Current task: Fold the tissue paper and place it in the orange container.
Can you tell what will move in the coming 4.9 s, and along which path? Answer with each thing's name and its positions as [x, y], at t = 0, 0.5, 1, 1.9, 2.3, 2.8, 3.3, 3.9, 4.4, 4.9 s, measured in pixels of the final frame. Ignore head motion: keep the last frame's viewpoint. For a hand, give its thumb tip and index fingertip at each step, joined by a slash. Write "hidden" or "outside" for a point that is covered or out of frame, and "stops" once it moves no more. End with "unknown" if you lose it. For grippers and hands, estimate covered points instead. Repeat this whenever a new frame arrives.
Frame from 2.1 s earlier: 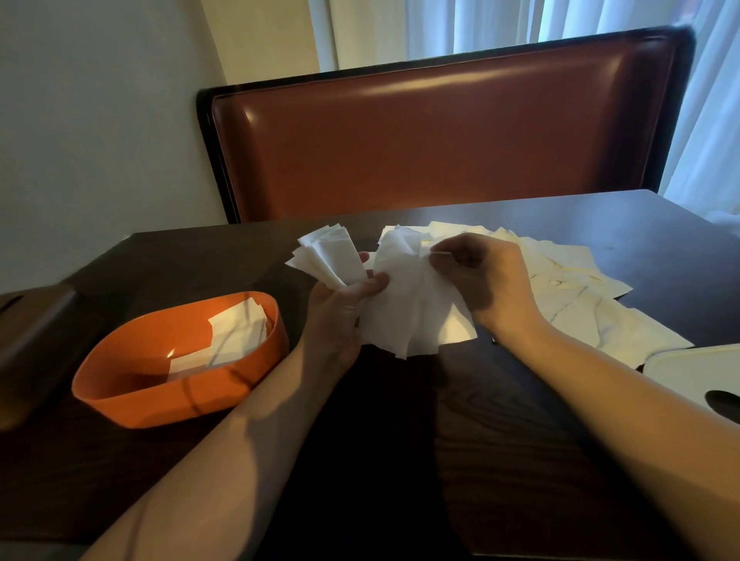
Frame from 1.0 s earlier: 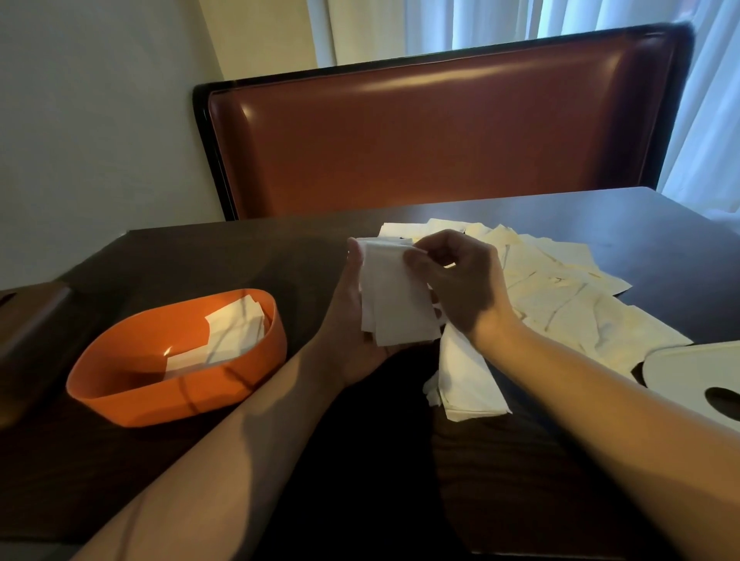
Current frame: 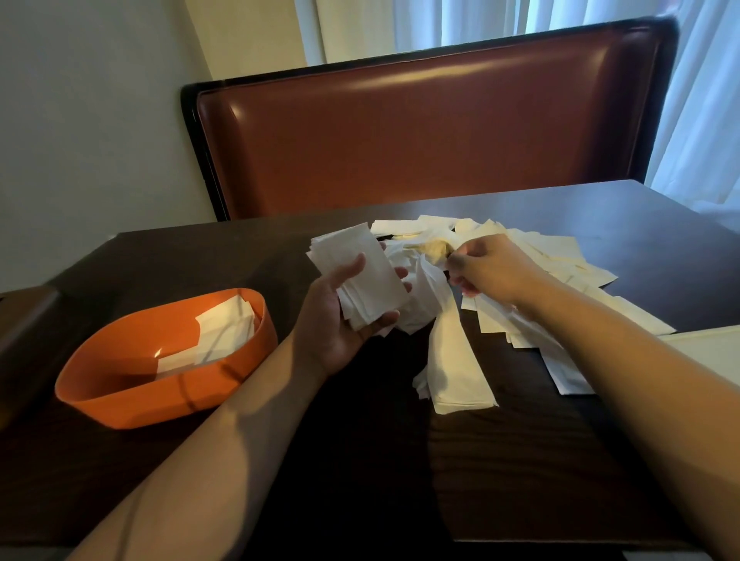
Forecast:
stack of folded white tissues: [356, 273] [374, 285] [353, 265] [356, 263] [342, 251] [343, 251] [349, 265] [388, 278] [408, 301] [414, 301]
long white tissue sheet: [453, 353] [452, 357] [431, 315] [417, 296] [403, 286] [404, 295] [407, 311] [400, 280] hidden hidden
left hand: [365, 259]/[383, 248] [387, 271]/[396, 264] [372, 259]/[380, 253] [398, 282]/[388, 260] [384, 265]/[364, 244] [376, 258]/[357, 248] [349, 242]/[378, 248] [376, 254]/[399, 256] [387, 290]/[393, 271] [383, 253]/[415, 276]
right hand: [448, 256]/[450, 279] [431, 288]/[430, 271] [443, 238]/[433, 251] [429, 234]/[412, 245] [407, 259]/[406, 230] [414, 251]/[408, 244] [406, 262]/[404, 258] [407, 231]/[417, 242] [413, 312]/[424, 301] [422, 276]/[412, 266]

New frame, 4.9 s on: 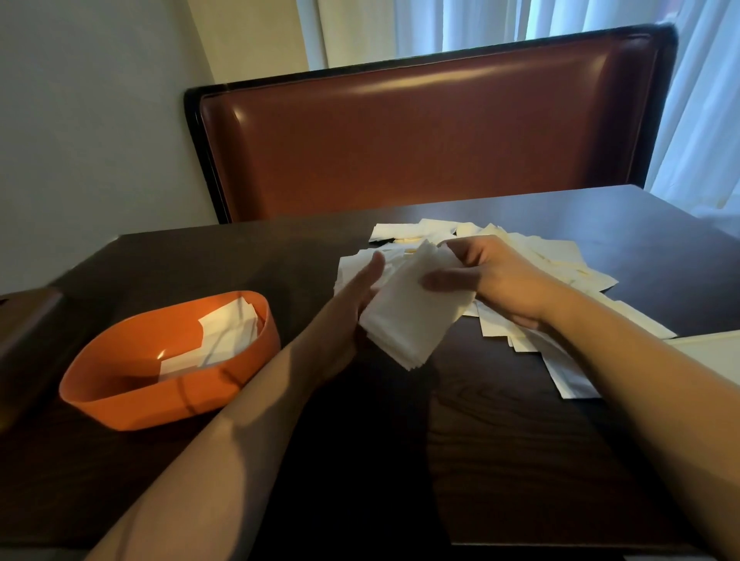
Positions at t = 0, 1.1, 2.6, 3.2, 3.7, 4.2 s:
stack of folded white tissues: [416, 304] [323, 261] [376, 284] [337, 252] [329, 249] [328, 245]
small bunch of white tissues: hidden [396, 288] [423, 278] [399, 259] [392, 258] [394, 266]
left hand: [386, 257]/[417, 279] [330, 243]/[337, 248] [402, 273]/[415, 279] [367, 270]/[372, 263] [360, 261]/[361, 256] [359, 261]/[364, 257]
right hand: [424, 279]/[415, 269] [401, 308]/[407, 282] [459, 220]/[441, 220] [431, 237]/[414, 222] [434, 239]/[415, 225] [435, 243]/[413, 232]

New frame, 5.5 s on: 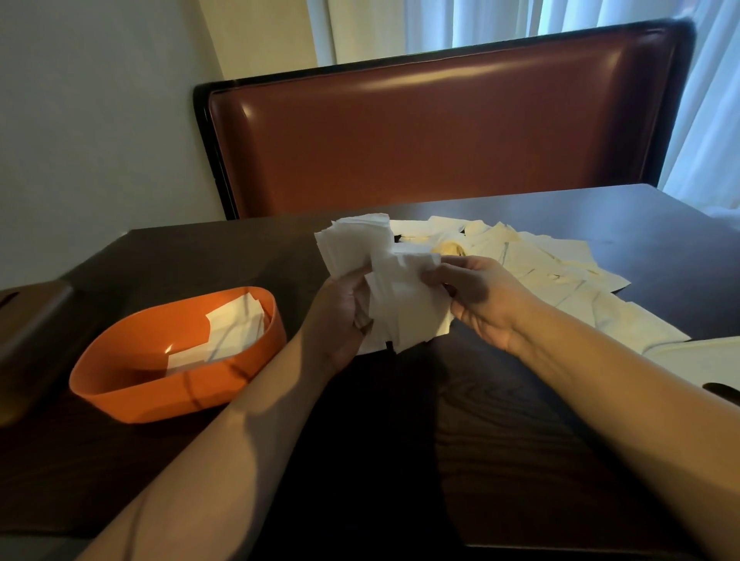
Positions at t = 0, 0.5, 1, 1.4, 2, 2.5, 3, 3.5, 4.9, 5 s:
stack of folded white tissues: [355, 246] [368, 259] [396, 287] [400, 286] [418, 273] [433, 319] [435, 326] [448, 300] [346, 272] [351, 265]
left hand: [380, 264]/[393, 260] [365, 244]/[404, 258] [381, 253]/[411, 266] [403, 270]/[413, 268] [405, 286]/[407, 266] [418, 325]/[421, 293] [417, 335]/[417, 298] [416, 272]/[435, 303] [372, 262]/[378, 266] [377, 255]/[380, 256]
right hand: [422, 276]/[414, 268] [428, 266]/[417, 260] [427, 261]/[431, 246] [419, 253]/[429, 252] [425, 286]/[435, 278] [456, 340]/[442, 301] [466, 351]/[445, 310] [451, 268]/[433, 265] [395, 262]/[413, 278] [414, 261]/[436, 278]

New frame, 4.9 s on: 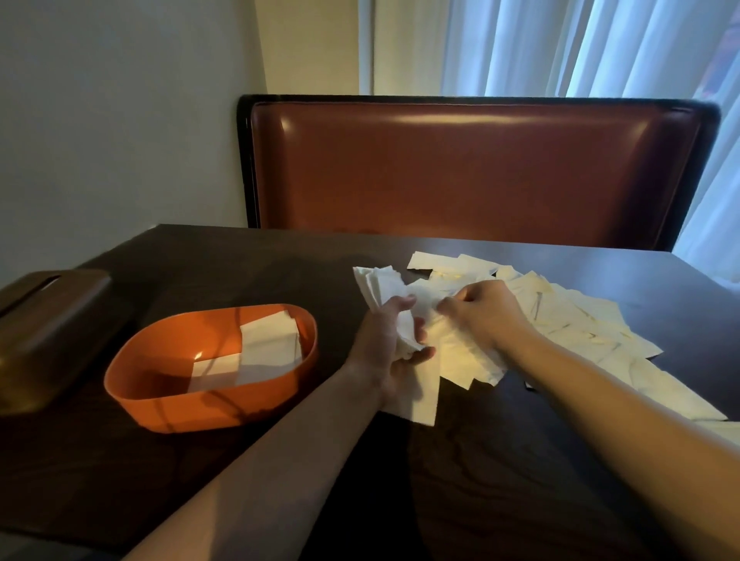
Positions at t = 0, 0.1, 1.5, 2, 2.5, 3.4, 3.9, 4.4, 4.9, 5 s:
stack of folded white tissues: [390, 303] [397, 297] [384, 294] [425, 322] [431, 326] [425, 316] [434, 326] [439, 330] [425, 325] [446, 328]
small bunch of white tissues: [445, 307] [454, 306] [472, 329] [486, 354] [477, 354] [453, 322] [459, 329] [469, 336] [480, 330] [456, 330]
left hand: [418, 298]/[420, 302] [426, 292]/[426, 292] [397, 273]/[406, 286] [429, 282]/[464, 301] [452, 323]/[462, 319] [425, 281]/[439, 295] [430, 291]/[459, 309] [431, 289]/[473, 308] [421, 295]/[463, 308] [425, 297]/[460, 310]
right hand: [436, 299]/[451, 317] [458, 302]/[475, 321] [488, 312]/[487, 319] [489, 310]/[477, 302] [475, 294]/[469, 287] [480, 295]/[472, 293] [477, 298]/[477, 294] [474, 299]/[474, 304] [502, 291]/[503, 294] [477, 296]/[479, 306]

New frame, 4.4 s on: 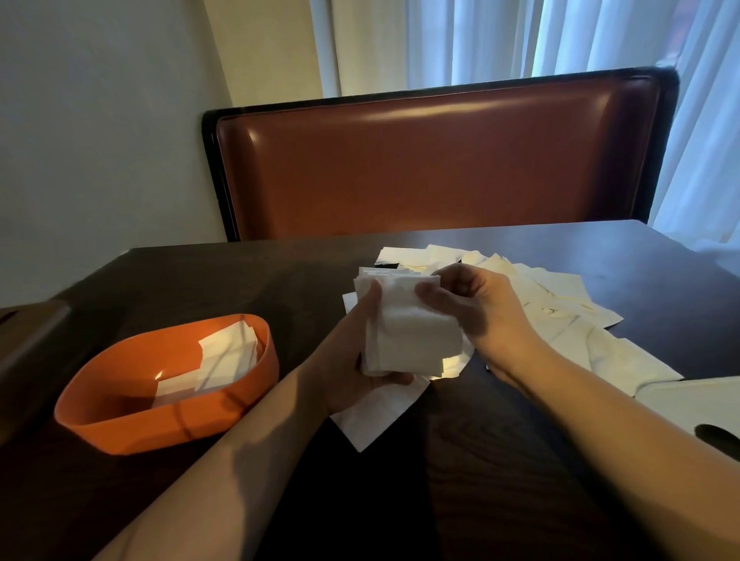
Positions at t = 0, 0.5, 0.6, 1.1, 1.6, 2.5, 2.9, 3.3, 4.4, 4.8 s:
stack of folded white tissues: [388, 322] [376, 318] [395, 318] [389, 306] [417, 299] [433, 367] [435, 370] [415, 302] [175, 351] [191, 371]
small bunch of white tissues: [419, 324] [425, 317] [404, 320] hidden hidden hidden hidden hidden hidden hidden
left hand: [376, 282]/[419, 296] [370, 289]/[412, 297] [374, 291]/[409, 300] [387, 293]/[411, 289] [400, 318]/[397, 291] [409, 363]/[413, 338] [411, 377]/[420, 340] [374, 289]/[390, 288] [131, 362]/[110, 361] [154, 379]/[157, 387]
right hand: [419, 287]/[422, 292] [435, 276]/[436, 279] [418, 284]/[423, 294] [414, 276]/[415, 289] [423, 320]/[433, 307] [461, 392]/[437, 346] [459, 407]/[433, 347] [425, 323]/[414, 310] [171, 324]/[193, 303] [204, 345]/[203, 351]

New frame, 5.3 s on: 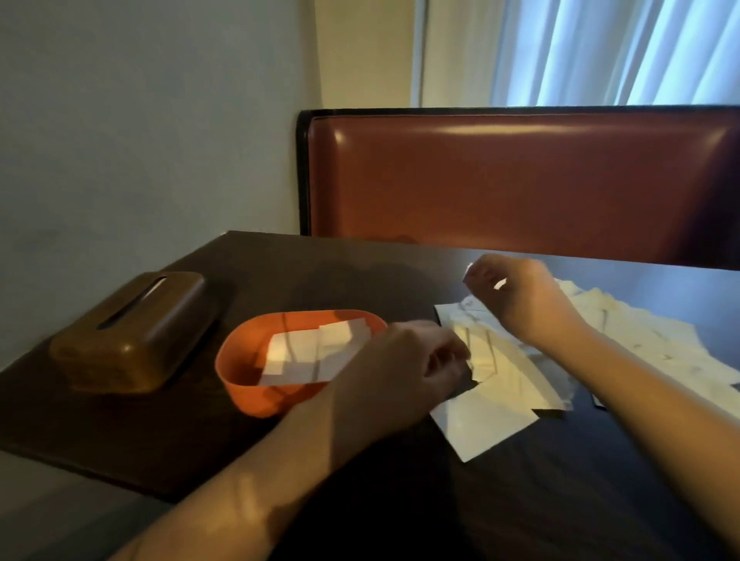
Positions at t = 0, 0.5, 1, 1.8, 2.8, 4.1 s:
flat folded white tissue: [483, 422] [482, 442] [518, 293] [473, 299] [480, 314] [496, 322]
small bunch of white tissues: hidden [501, 331] [516, 357] [549, 318] [522, 329] [519, 323]
left hand: [463, 364]/[471, 354] [528, 411]/[502, 403] [516, 265]/[513, 265] [460, 269]/[479, 284] [488, 280]/[499, 286] [484, 283]/[505, 289]
right hand: [469, 281]/[466, 286] [500, 354]/[512, 312] [498, 342]/[515, 314] [558, 288]/[541, 286] [539, 292]/[542, 304] [552, 286]/[545, 292]

